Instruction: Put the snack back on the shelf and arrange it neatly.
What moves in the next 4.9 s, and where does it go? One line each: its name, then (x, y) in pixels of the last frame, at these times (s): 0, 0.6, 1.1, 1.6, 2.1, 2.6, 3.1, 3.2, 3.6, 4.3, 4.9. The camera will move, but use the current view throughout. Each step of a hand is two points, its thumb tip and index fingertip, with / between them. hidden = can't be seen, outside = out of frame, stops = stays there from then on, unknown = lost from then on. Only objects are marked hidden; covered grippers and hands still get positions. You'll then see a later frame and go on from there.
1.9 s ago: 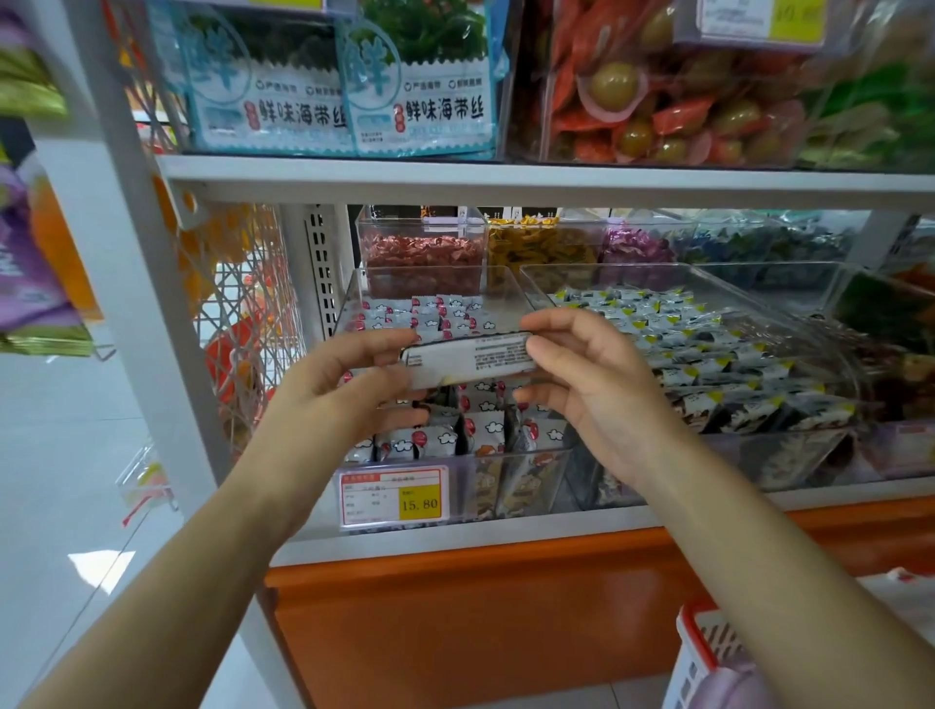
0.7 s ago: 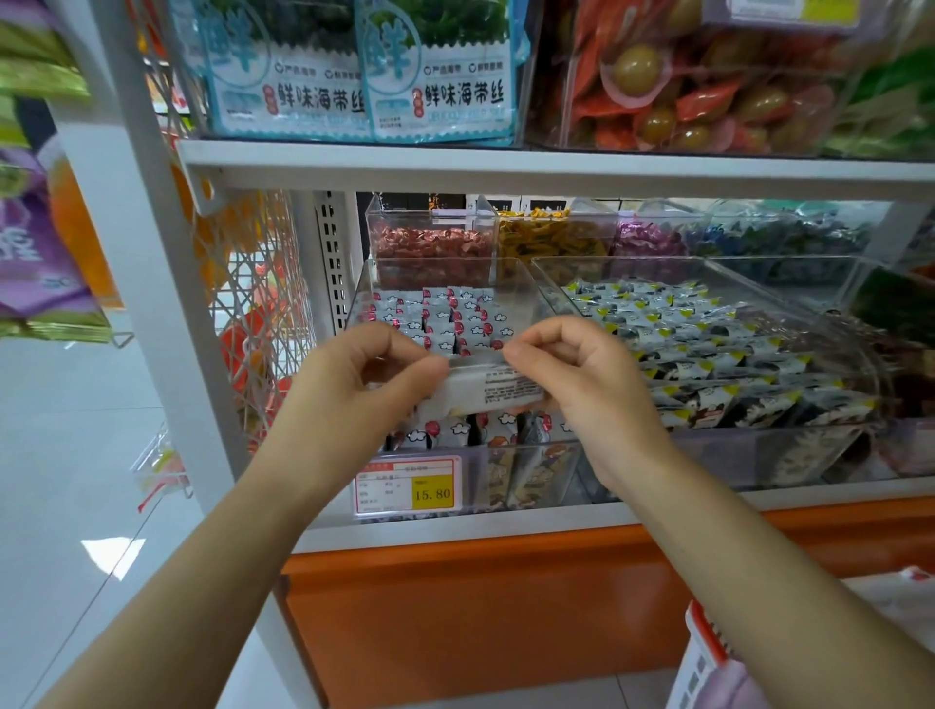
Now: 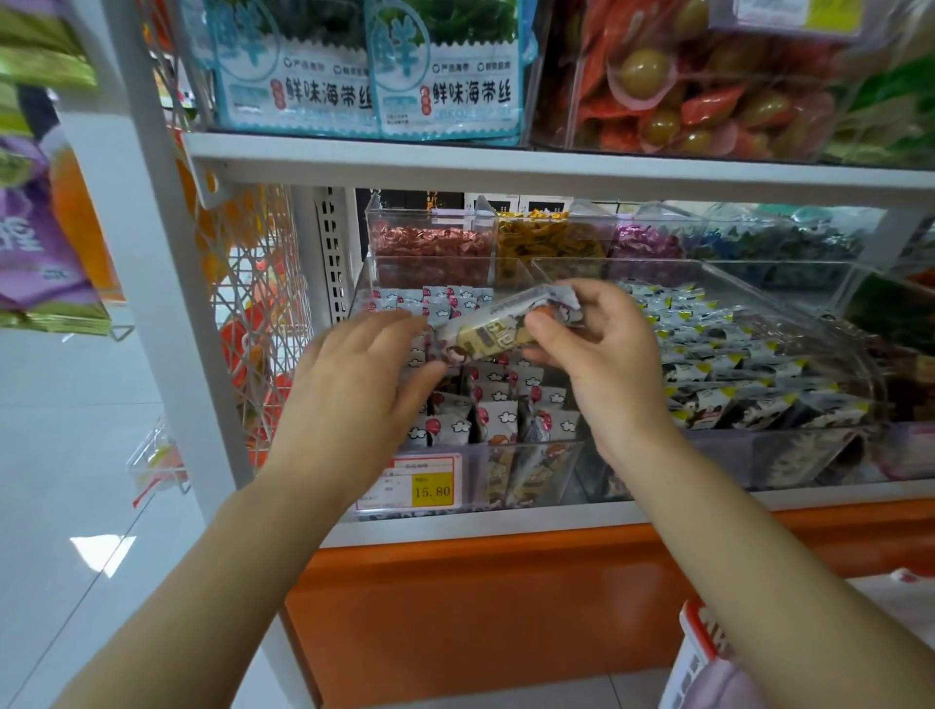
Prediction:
cartoon-printed snack bar packet: (504, 325) (444, 391) hidden hidden hidden hidden hidden hidden hidden hidden hidden
cartoon-printed snack bar packet: hidden hidden (447, 379) (461, 313) (478, 329) (483, 331) (486, 328) (486, 331) (486, 339) (481, 380) (479, 377)
left hand: (442, 357)/(420, 309) (442, 403)/(416, 352) (441, 399)/(416, 354) (421, 338)/(410, 279) (415, 338)/(427, 356) (408, 336)/(412, 354) (423, 376)/(438, 360) (425, 364)/(435, 354) (443, 359)/(438, 317) (461, 367)/(457, 352) (463, 368)/(463, 362)
right hand: (530, 315)/(542, 289) (436, 377)/(426, 371) (429, 352)/(433, 350) (506, 271)/(504, 276) (542, 337)/(537, 324) (553, 326)/(544, 319) (560, 324)/(552, 317) (556, 332)/(549, 318) (541, 330)/(541, 319) (521, 341)/(526, 363) (521, 337)/(520, 366)

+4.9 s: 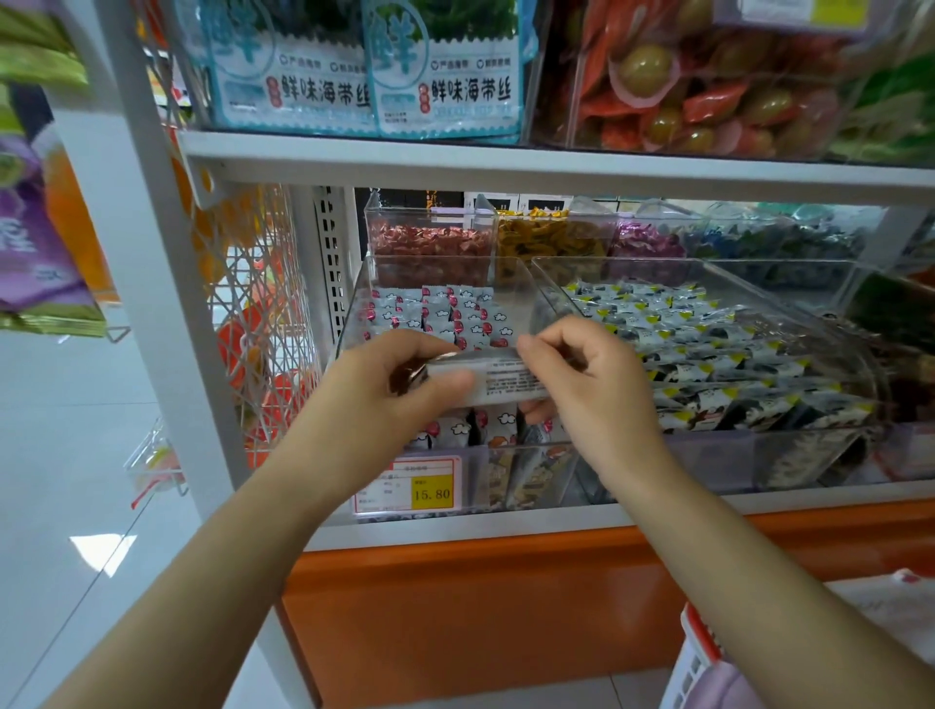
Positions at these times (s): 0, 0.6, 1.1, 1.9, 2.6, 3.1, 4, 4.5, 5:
cartoon-printed snack bar packet: (479, 379) (501, 307) (455, 360) hidden hidden hidden hidden hidden hidden
cartoon-printed snack bar packet: hidden hidden hidden (449, 328) (473, 328) (479, 332) (473, 362) (487, 383) (475, 397)
left hand: (462, 370)/(463, 363) (469, 382)/(443, 323) (480, 412)/(450, 359) (462, 377)/(429, 329) (402, 323)/(425, 341) (400, 323)/(411, 372) (427, 346)/(437, 315) (469, 372)/(457, 362) (444, 357)/(435, 389)
right hand: (521, 338)/(520, 367) (521, 295)/(528, 279) (433, 342)/(445, 317) (439, 293)/(439, 298) (536, 336)/(526, 317) (544, 343)/(542, 326) (518, 361)/(506, 335) (525, 346)/(525, 364) (509, 354)/(508, 368)

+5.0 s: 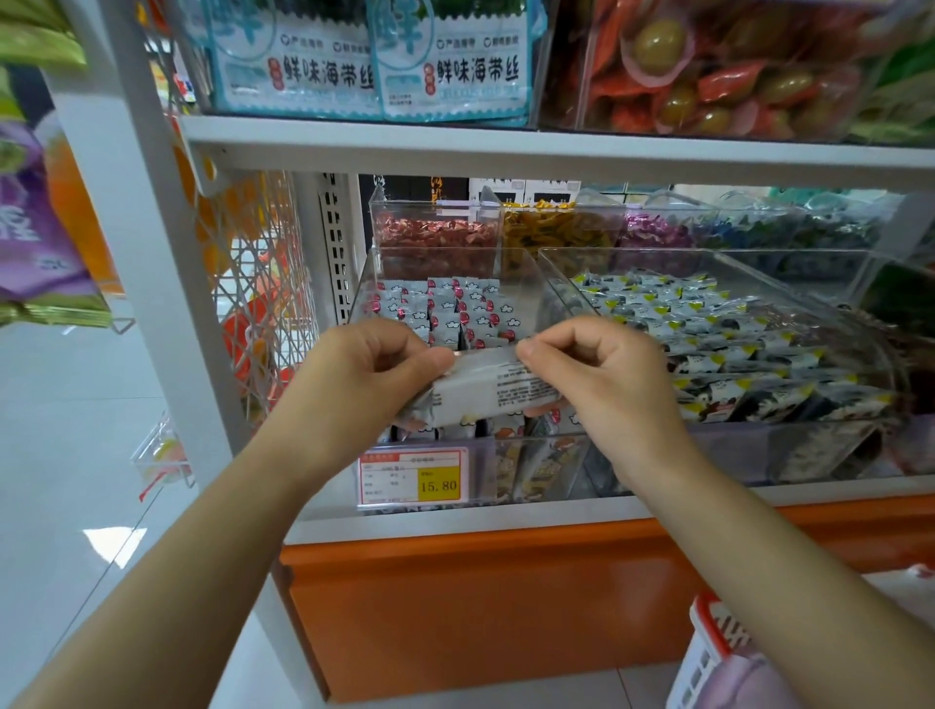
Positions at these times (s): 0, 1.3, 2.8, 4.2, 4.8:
cartoon-printed snack bar packet: (482, 387) (492, 290) hidden hidden hidden
cartoon-printed snack bar packet: hidden hidden (446, 327) (500, 316) (501, 310)
left hand: (451, 347)/(441, 379) (476, 363)/(457, 362) (478, 377)/(448, 343) (425, 314)/(448, 338) (428, 328)/(439, 346)
right hand: (517, 344)/(516, 358) (492, 267)/(510, 256) (432, 312)/(440, 315) (565, 334)/(557, 314) (579, 324)/(572, 294)

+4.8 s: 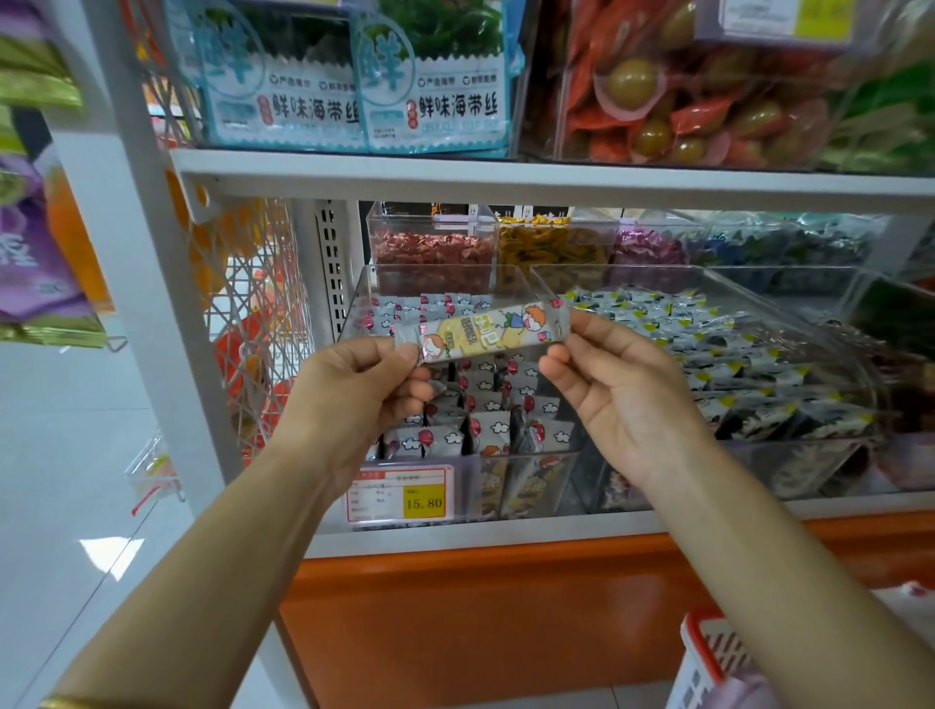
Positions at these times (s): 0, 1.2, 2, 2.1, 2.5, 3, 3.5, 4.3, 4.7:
cartoon-printed snack bar packet: (485, 330) (496, 365) (496, 383) (500, 379) (488, 345) (538, 303) (457, 304) hidden hidden
left hand: (414, 348)/(423, 366) (446, 361)/(454, 328) (453, 352)/(458, 373) (473, 371)/(469, 363) (447, 335)/(432, 304) (463, 354)/(446, 344) (459, 369)/(449, 368) (461, 378)/(444, 353) (456, 383)/(435, 377)
right hand: (561, 344)/(554, 315) (543, 341)/(541, 340) (543, 339)/(538, 363) (548, 337)/(543, 364) (518, 348)/(525, 292) (543, 290)/(562, 276) (454, 287)/(465, 273) (430, 310)/(429, 300) (425, 313)/(430, 320)

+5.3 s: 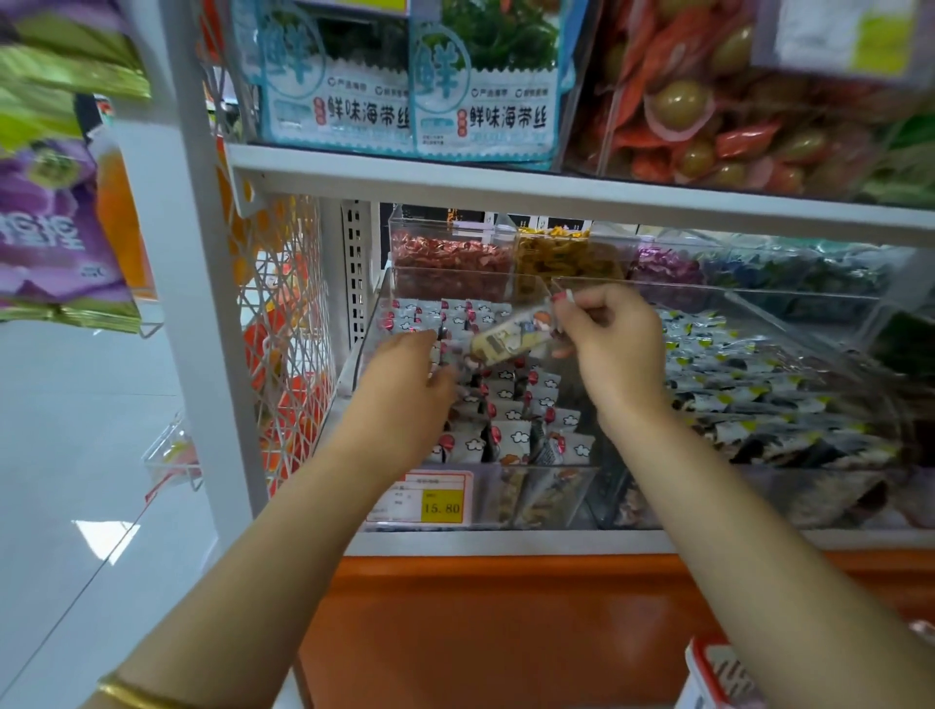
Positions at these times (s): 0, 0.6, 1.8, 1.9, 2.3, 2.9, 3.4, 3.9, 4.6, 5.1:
cartoon-printed snack bar packet: (510, 338) (505, 348) (513, 367) (515, 374) (523, 391) (518, 397) (512, 349) (572, 299) (490, 290) (454, 328)
left hand: (447, 351)/(451, 338) (436, 334)/(441, 346) (472, 374)/(479, 321) (472, 376)/(481, 322) (499, 372)/(496, 364) (472, 364)/(480, 388) (482, 358)/(488, 360) (458, 344)/(443, 313) (482, 356)/(474, 346) (479, 364)/(462, 336)
right hand: (560, 299)/(561, 307) (569, 369)/(568, 344) (565, 356)/(563, 329) (560, 360)/(560, 343) (564, 353)/(565, 377) (563, 355)/(555, 373) (552, 356)/(554, 312) (590, 286)/(591, 285) (491, 268)/(508, 243) (454, 306)/(452, 326)

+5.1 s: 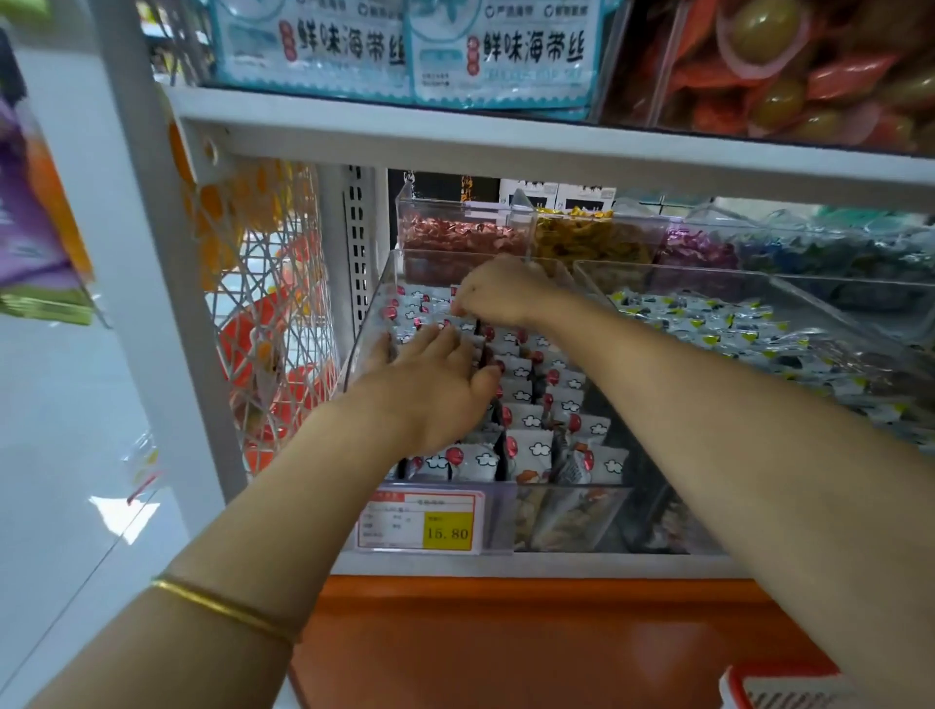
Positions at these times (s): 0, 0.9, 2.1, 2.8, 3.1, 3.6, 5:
cartoon-printed snack bar packet: hidden (505, 274) (534, 353) (547, 359) (547, 379) (553, 411) (538, 275)
left hand: (492, 361)/(473, 328) (462, 327)/(459, 327) (440, 315)/(421, 371) (469, 358)/(470, 353) (471, 383)/(483, 324) (523, 386)/(503, 378) (496, 349)/(463, 298)
right hand: (464, 293)/(462, 316) (552, 232)/(547, 239) (624, 365)/(622, 361) (645, 353)/(628, 348) (611, 367)/(591, 344) (604, 366)/(593, 388) (561, 261)/(574, 256)

